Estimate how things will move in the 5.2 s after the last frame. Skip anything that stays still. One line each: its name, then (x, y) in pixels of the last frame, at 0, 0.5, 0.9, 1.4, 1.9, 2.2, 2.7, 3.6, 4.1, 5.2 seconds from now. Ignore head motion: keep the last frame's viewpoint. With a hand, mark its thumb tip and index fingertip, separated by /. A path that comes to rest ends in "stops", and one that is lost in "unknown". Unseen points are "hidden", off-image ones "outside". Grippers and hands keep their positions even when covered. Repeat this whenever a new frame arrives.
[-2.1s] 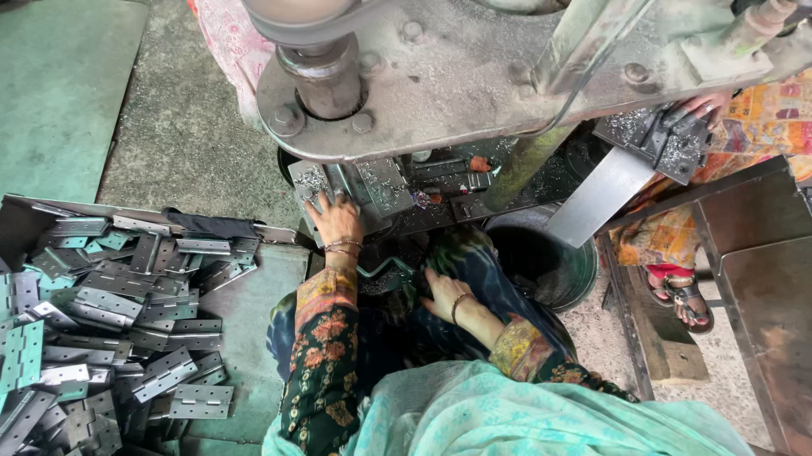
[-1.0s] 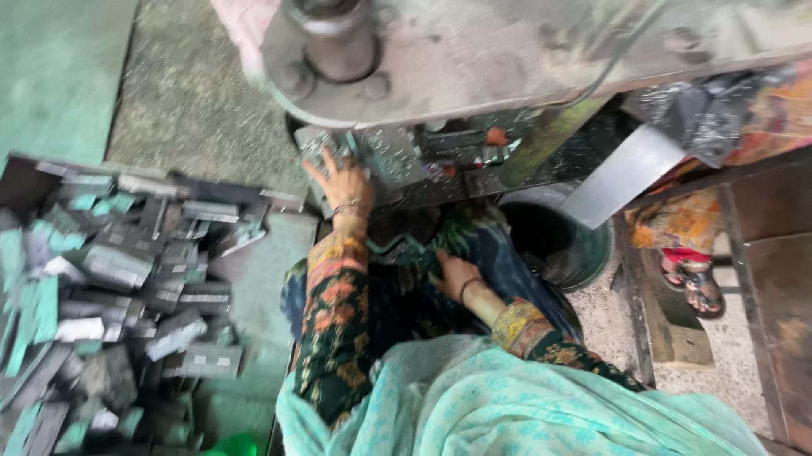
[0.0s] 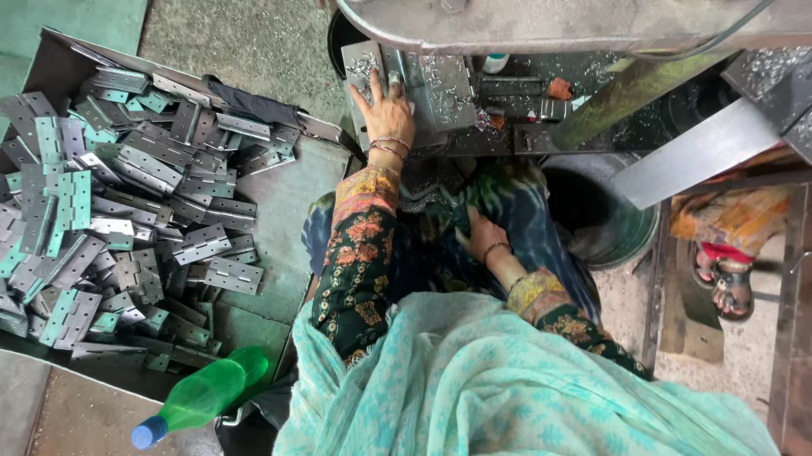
long steel hinge: (398, 71) (413, 110) (412, 120) (456, 134) (426, 123) (415, 116) (413, 104) (407, 96) (408, 93) (402, 83)
metal crank handle with dark grip: (445, 199) (444, 187) (442, 186) (442, 182) (442, 182) (442, 182) (448, 191) (448, 190) (448, 189) (449, 198)
left hand: (407, 107)/(401, 102) (419, 151)/(410, 149) (411, 155)/(408, 146) (422, 143)/(423, 132) (422, 134)/(411, 113) (430, 146)/(414, 129) (420, 131)/(413, 127) (418, 129)/(409, 121) (413, 129)/(411, 125) (415, 126)/(406, 116)
right hand: (456, 234)/(471, 212) (457, 228)/(471, 196) (459, 229)/(472, 196) (466, 157)/(481, 134) (447, 154)/(436, 135) (453, 187)/(449, 157) (459, 236)/(470, 203) (464, 237)/(475, 204) (463, 232)/(473, 198) (458, 235)/(470, 206)

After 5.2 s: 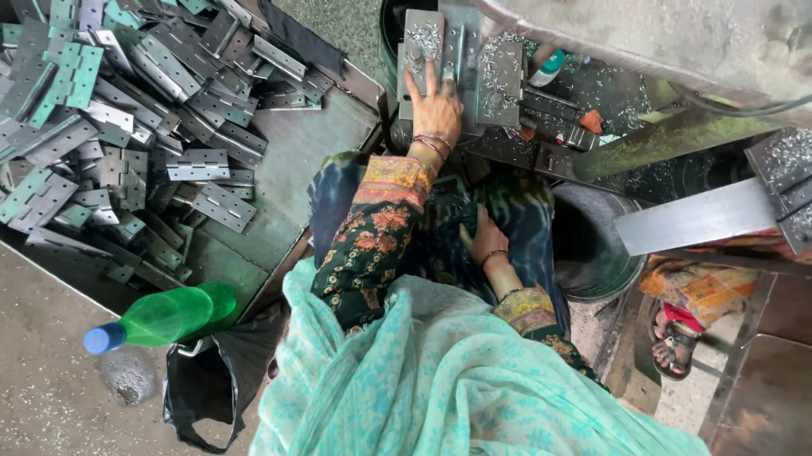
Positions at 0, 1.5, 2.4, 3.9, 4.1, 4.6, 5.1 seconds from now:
long steel hinge: (223, 206) (220, 220) (228, 186) (455, 51) (451, 45) (456, 57) (460, 46)
metal crank handle with dark grip: (458, 189) (453, 185) (448, 171) (468, 185) (462, 195) (475, 177) (480, 187)
left hand: (458, 104)/(450, 91) (240, 216)/(219, 210) (241, 191)/(194, 176) (460, 127)/(454, 115) (463, 122)/(456, 106) (456, 108)/(449, 105) (466, 95)/(461, 90)
right hand: (460, 226)/(481, 202) (464, 234)/(482, 208) (457, 220)/(475, 192) (468, 227)/(488, 198) (460, 225)/(479, 198) (476, 219)/(496, 192) (472, 219)/(492, 197)

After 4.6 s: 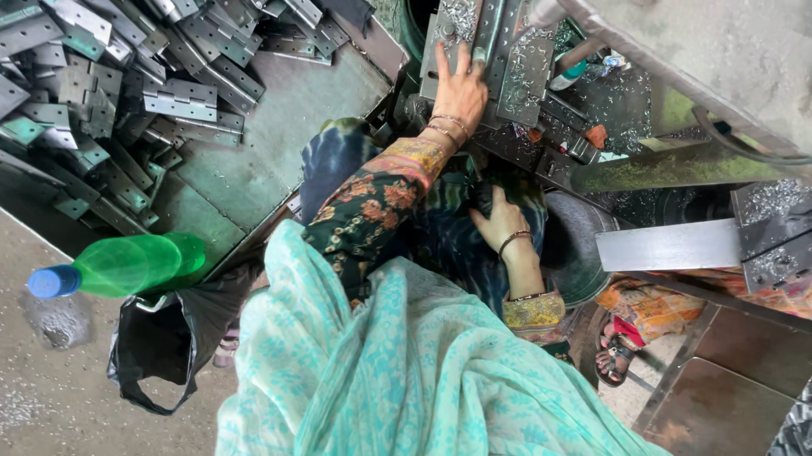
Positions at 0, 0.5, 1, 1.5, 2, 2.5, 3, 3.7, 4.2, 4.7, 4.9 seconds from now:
long steel hinge: (492, 41) (498, 30) (499, 23) (498, 30) (490, 37) (485, 50) (484, 51) (485, 47) (481, 29) (492, 21) (489, 23)
metal crank handle with dark grip: (475, 170) (444, 186) (429, 191) (439, 168) (453, 183) (461, 171) (461, 167) (454, 177) (449, 182) (455, 173) (450, 178)
left hand: (479, 95)/(471, 90) (491, 84)/(486, 78) (502, 76)/(495, 71) (499, 74)/(491, 70) (479, 89)/(475, 84) (473, 93)/(471, 88) (472, 90)/(467, 92) (466, 88)/(465, 81) (469, 78)/(464, 72) (477, 72)/(471, 59) (474, 73)/(468, 60)
right hand: (472, 213)/(496, 189) (465, 212)/(489, 194) (467, 205)/(489, 188) (480, 201)/(502, 181) (453, 214)/(476, 197) (463, 207)/(487, 186) (464, 209)/(488, 188) (457, 213)/(479, 194) (445, 216)/(469, 197) (455, 213)/(480, 193) (444, 215)/(467, 198)

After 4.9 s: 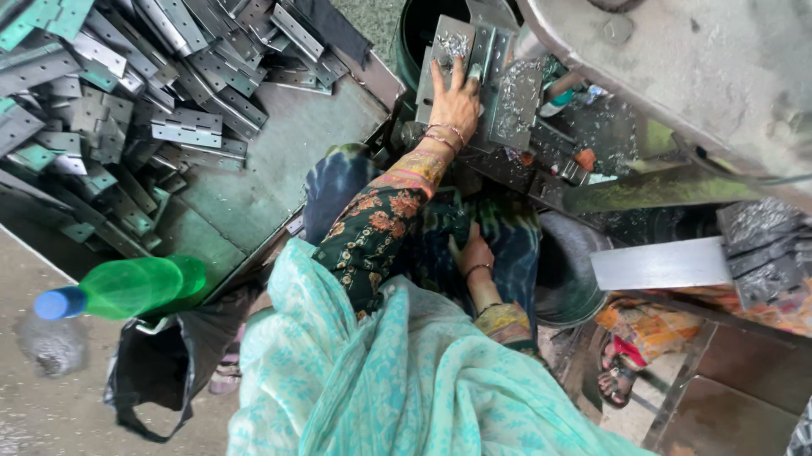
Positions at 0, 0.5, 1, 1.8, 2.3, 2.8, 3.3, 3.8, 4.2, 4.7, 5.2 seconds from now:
long steel hinge: (488, 57) (482, 68) (472, 93) (484, 118) (505, 132) (475, 95) (474, 76) (477, 77) (475, 75) (478, 60) (482, 54)
metal crank handle with dark grip: (457, 203) (476, 195) (470, 200) (472, 205) (472, 205) (476, 192) (478, 182) (469, 180) (459, 188) (456, 194) (453, 206)
left hand: (475, 103)/(468, 90) (470, 115)/(467, 104) (460, 134)/(463, 111) (467, 132)/(469, 121) (442, 118)/(453, 86) (461, 115)/(464, 97) (462, 110)/(456, 105) (464, 105)/(459, 97) (458, 103)/(462, 89) (464, 107)/(460, 89) (471, 107)/(466, 88)
right hand: (446, 236)/(469, 220) (464, 226)/(488, 208) (459, 227)/(483, 207) (480, 198)/(497, 182) (515, 152)/(526, 141) (470, 155)/(472, 130) (447, 220)/(469, 193) (451, 232)/(475, 202) (450, 236)/(474, 206) (446, 234)/(469, 210) (443, 234)/(466, 212)

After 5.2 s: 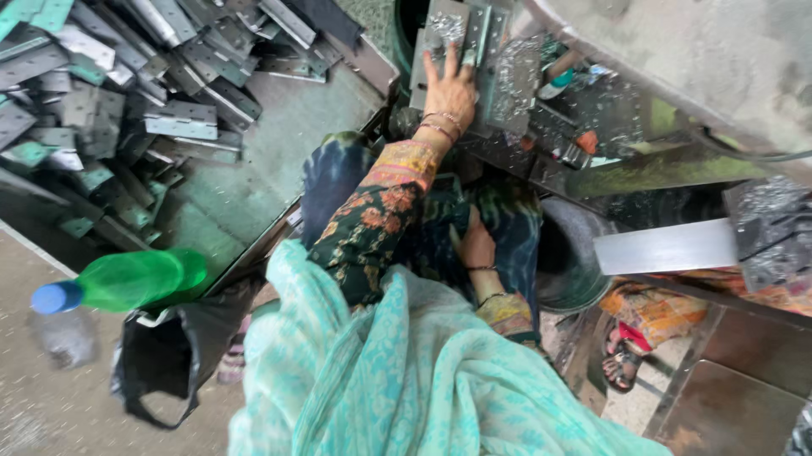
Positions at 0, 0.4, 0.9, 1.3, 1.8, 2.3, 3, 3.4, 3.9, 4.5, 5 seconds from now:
long steel hinge: (483, 38) (441, 69) hidden hidden hidden hidden hidden hidden hidden hidden hidden
short steel hinge: (181, 120) (181, 120) (176, 130) (188, 120) (282, 156) stops
long steel hinge: (211, 146) (211, 146) hidden hidden hidden (210, 106) (471, 92) (466, 88) (479, 58) stops
metal crank handle with dark grip: (458, 193) (441, 199) (416, 185) (416, 182) (425, 182) (460, 170) (505, 164) (504, 164) (484, 167) (476, 161) (476, 160)
left hand: (475, 93)/(469, 74) (430, 76)/(427, 62) (227, 138)/(205, 119) (237, 136)/(215, 108) (252, 161)/(222, 147) (231, 117)/(181, 93) (461, 109)/(470, 91) (463, 122)/(465, 105) (471, 101)/(466, 93) (460, 90)/(462, 76) (458, 87)/(460, 72)
right hand: (452, 222)/(474, 199) (463, 227)/(481, 199) (464, 225)/(480, 198) (465, 225)/(481, 197) (462, 223)/(479, 196) (454, 216)/(473, 186) (460, 217)/(484, 185) (461, 217)/(484, 186) (449, 214)/(474, 194) (450, 217)/(473, 196) (453, 223)/(474, 206)

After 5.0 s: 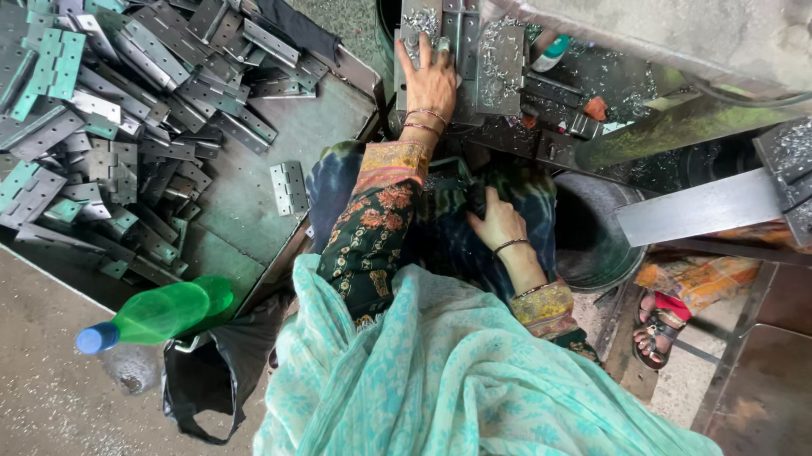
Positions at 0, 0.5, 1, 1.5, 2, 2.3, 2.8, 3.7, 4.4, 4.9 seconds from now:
long steel hinge: (457, 44) (463, 31) (469, 15) (458, 65) (462, 86) (458, 135) (476, 92) (464, 60) (466, 44) (468, 42)
metal crank handle with dark grip: (462, 170) (467, 175) (470, 178) (488, 190) (479, 190) (478, 187) (478, 187) (468, 180) stops
left hand: (448, 81)/(448, 64) (459, 77)/(452, 59) (459, 70)/(456, 54) (451, 113)/(445, 102) (457, 113)/(453, 98) (454, 141)/(461, 123) (448, 71)/(448, 45) (462, 98)/(455, 93) (460, 84)/(455, 71) (460, 93)/(457, 82)
right hand: (470, 219)/(489, 197) (468, 208)/(491, 184) (465, 216)/(485, 192) (468, 216)/(490, 196) (474, 210)/(494, 186) (486, 187)/(504, 160) (490, 132)/(492, 106) (465, 214)/(484, 188) (471, 211)/(492, 184) (471, 212)/(491, 187)

